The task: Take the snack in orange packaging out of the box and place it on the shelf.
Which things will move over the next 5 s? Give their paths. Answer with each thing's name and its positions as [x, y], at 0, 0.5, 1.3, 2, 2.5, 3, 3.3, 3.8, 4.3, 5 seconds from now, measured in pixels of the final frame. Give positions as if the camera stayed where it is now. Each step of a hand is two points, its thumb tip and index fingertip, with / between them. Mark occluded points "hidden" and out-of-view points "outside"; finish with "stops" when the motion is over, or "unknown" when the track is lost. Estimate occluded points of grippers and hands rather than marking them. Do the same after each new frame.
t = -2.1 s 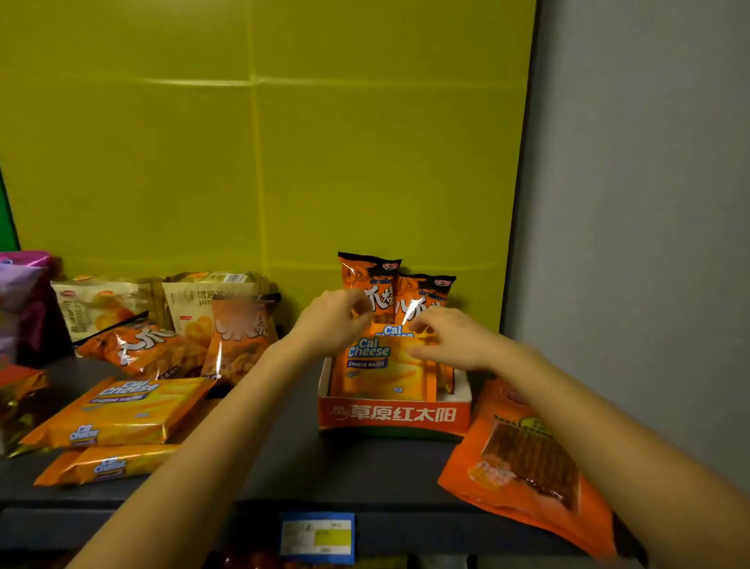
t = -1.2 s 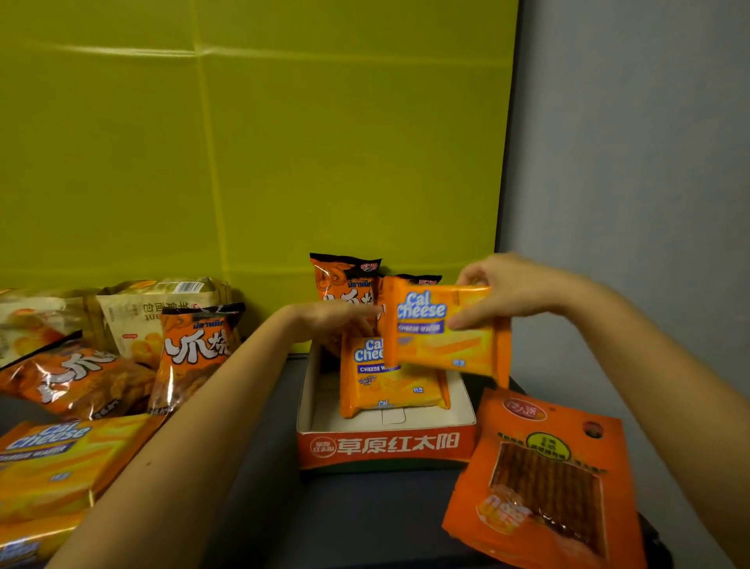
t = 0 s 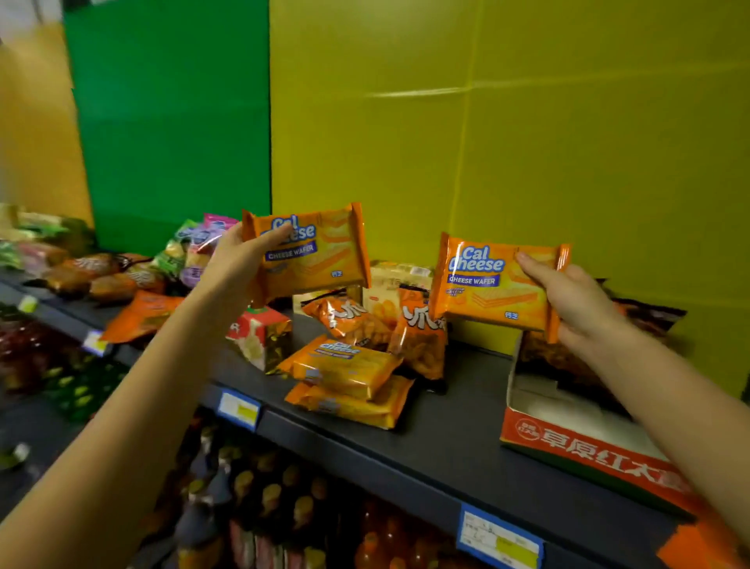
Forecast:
orange Cal Cheese wafer pack: [498, 285] [200, 272] [80, 218] [105, 201] [121, 205] [144, 237] [153, 255] [135, 253] stops
orange Cal Cheese wafer pack: [307, 253] outside outside [9, 205] [95, 247] [109, 265] stops
orange and black octopus snack bag: [76, 273] [76, 273] [76, 273] [76, 273] [76, 273] [76, 273] [76, 273] [76, 273] [71, 279] [49, 261]
left hand: [291, 224]/[289, 224] outside outside [20, 194]/[18, 194] [107, 237]/[107, 241] [113, 254]/[121, 257] [112, 255]/[124, 258] [89, 234]/[90, 237] [27, 227]/[49, 233] [60, 247]/[80, 255]
right hand: [512, 253]/[510, 257] [210, 242]/[219, 248] [74, 198]/[96, 206] [125, 192]/[117, 193] [140, 200]/[136, 200] [150, 229]/[155, 231] [161, 245]/[186, 237] [128, 220]/[131, 218] [38, 256]/[101, 246] [11, 235]/[66, 240]

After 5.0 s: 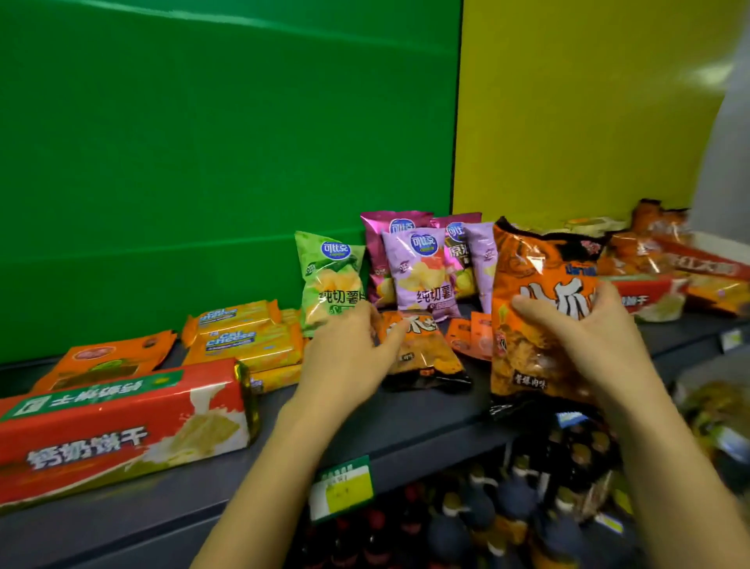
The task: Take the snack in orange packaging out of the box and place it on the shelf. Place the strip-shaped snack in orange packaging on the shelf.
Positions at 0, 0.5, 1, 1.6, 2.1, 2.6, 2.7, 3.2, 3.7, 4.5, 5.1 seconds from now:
orange and black octopus snack bag: [548, 317] [661, 337] outside outside outside outside outside [738, 226] [713, 236] stops
orange and black octopus snack bag: [420, 350] [414, 343] [672, 288] outside outside [727, 208] [718, 211] [700, 233] [691, 236] [679, 242] [698, 239]
left hand: [409, 315]/[379, 324] [454, 352]/[383, 323] [739, 315]/[626, 253] outside outside [743, 215]/[708, 194] [733, 218]/[700, 202] [710, 242]/[697, 230] [706, 242]/[677, 218] [696, 246]/[661, 224] outside
right hand: [505, 301]/[553, 274] [635, 316]/[670, 292] outside outside outside outside outside [740, 218]/[725, 219] [714, 226]/[712, 214] [709, 230]/[711, 212] outside

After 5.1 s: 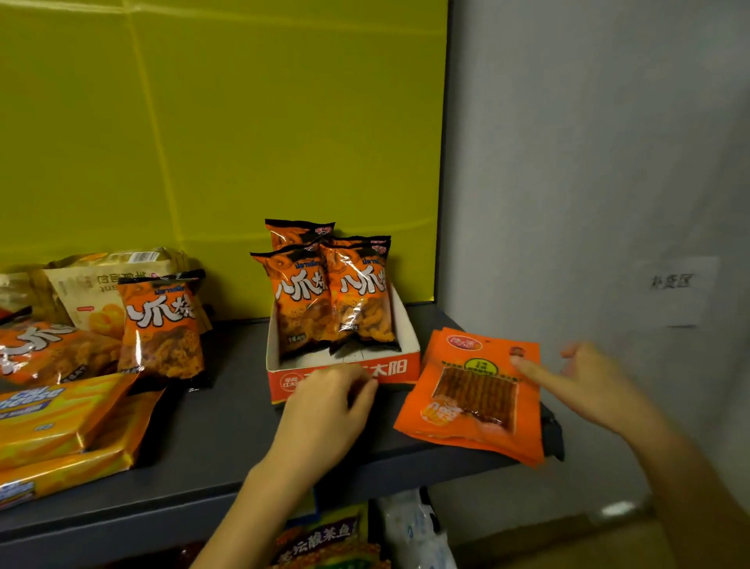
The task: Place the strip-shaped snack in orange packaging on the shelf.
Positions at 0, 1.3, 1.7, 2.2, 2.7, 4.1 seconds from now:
flat orange packet of spicy strips: [475, 393] [630, 400] [632, 397] [213, 506] outside hidden
flat orange packet of spicy strips: hidden [495, 395] [492, 430] hidden hidden hidden
left hand: [378, 373]/[379, 375] [493, 410]/[434, 373] [482, 443]/[458, 401] unknown
right hand: [505, 357]/[549, 357] [667, 391]/[651, 384] [650, 366]/[625, 352] [281, 417]/[264, 393] outside outside

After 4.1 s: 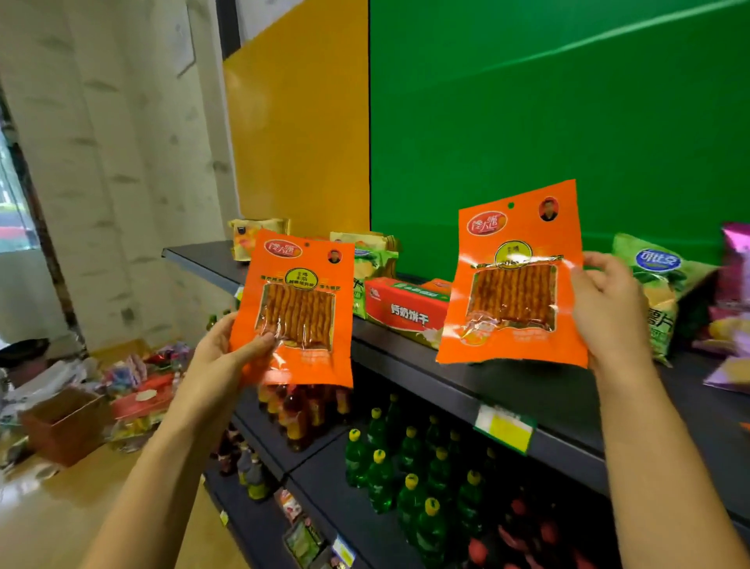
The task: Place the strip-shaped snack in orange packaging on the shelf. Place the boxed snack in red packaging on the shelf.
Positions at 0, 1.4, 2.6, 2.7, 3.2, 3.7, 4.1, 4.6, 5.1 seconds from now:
flat orange packet of spicy strips: [516, 282] [426, 283] [431, 299] stops
flat orange packet of spicy strips: [296, 312] [426, 234] [426, 289] stops
red calcium milk biscuit box: [410, 311] [410, 311] [410, 311] [415, 311] [425, 318] [415, 250] [487, 262] outside outside
left hand: [275, 331]/[273, 309] [399, 234]/[401, 222] [399, 264]/[400, 284] [394, 283]/[407, 290] [410, 320]/[435, 284] [394, 262]/[391, 238] [470, 277]/[461, 247] outside/[699, 305] outside
right hand: [568, 258]/[566, 250] [463, 283]/[454, 278] [465, 272]/[469, 271] [477, 266]/[476, 265] [602, 333]/[597, 324] [643, 308]/[633, 302] outside outside unknown

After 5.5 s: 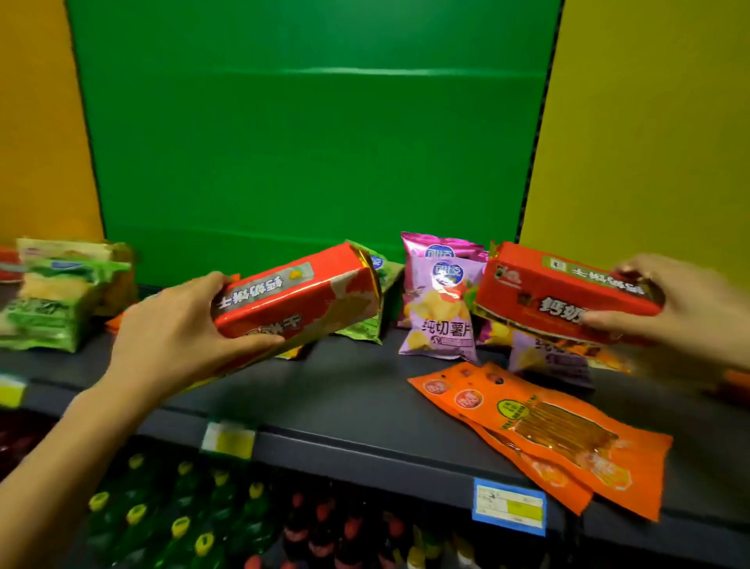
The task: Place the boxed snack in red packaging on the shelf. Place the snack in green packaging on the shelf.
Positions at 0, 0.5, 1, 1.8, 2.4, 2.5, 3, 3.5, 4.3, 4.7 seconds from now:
red calcium milk biscuit box: [287, 305] outside outside outside [21, 269] [38, 277] [24, 267] [57, 270] [67, 269] [67, 269]
red calcium milk biscuit box: [574, 307] [248, 292] [39, 235] outside outside outside [14, 302] [49, 303] [58, 294] [58, 294]
left hand: [282, 346]/[237, 295] outside outside outside outside outside outside outside outside outside/[11, 279]
right hand: [579, 321]/[595, 279] [142, 301]/[213, 264] outside outside outside outside outside outside outside [28, 282]/[29, 269]

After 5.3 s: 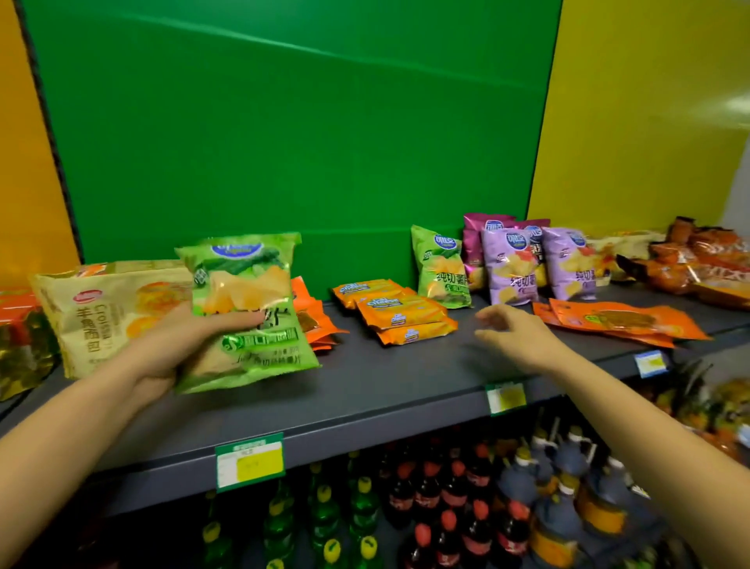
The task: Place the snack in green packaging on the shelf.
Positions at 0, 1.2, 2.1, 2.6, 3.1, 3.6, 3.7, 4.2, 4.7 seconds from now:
green potato chip bag: [244, 311] [416, 218] [540, 268] [544, 275] stops
green potato chip bag: [441, 267] [452, 241] [623, 260] [635, 263] [658, 260] [717, 257] stops
flat orange packet of spicy strips: [623, 319] [623, 319] [623, 319] [623, 319] [623, 319] [618, 336] [618, 336] [674, 329] [633, 303]
left hand: [253, 320]/[242, 312] [462, 233]/[425, 217] [574, 285]/[535, 268] [573, 287]/[538, 270] [573, 285]/[523, 267] [574, 304]/[520, 288] [564, 313]/[522, 297] [557, 306]/[531, 307] [663, 324]/[609, 335]
right hand: [475, 334]/[473, 320] [440, 259]/[456, 242] [594, 281]/[591, 264] [602, 282]/[583, 267] [621, 282]/[603, 276] [636, 315]/[630, 325] [635, 314]/[630, 326] [666, 307]/[672, 309] [655, 281]/[645, 288]

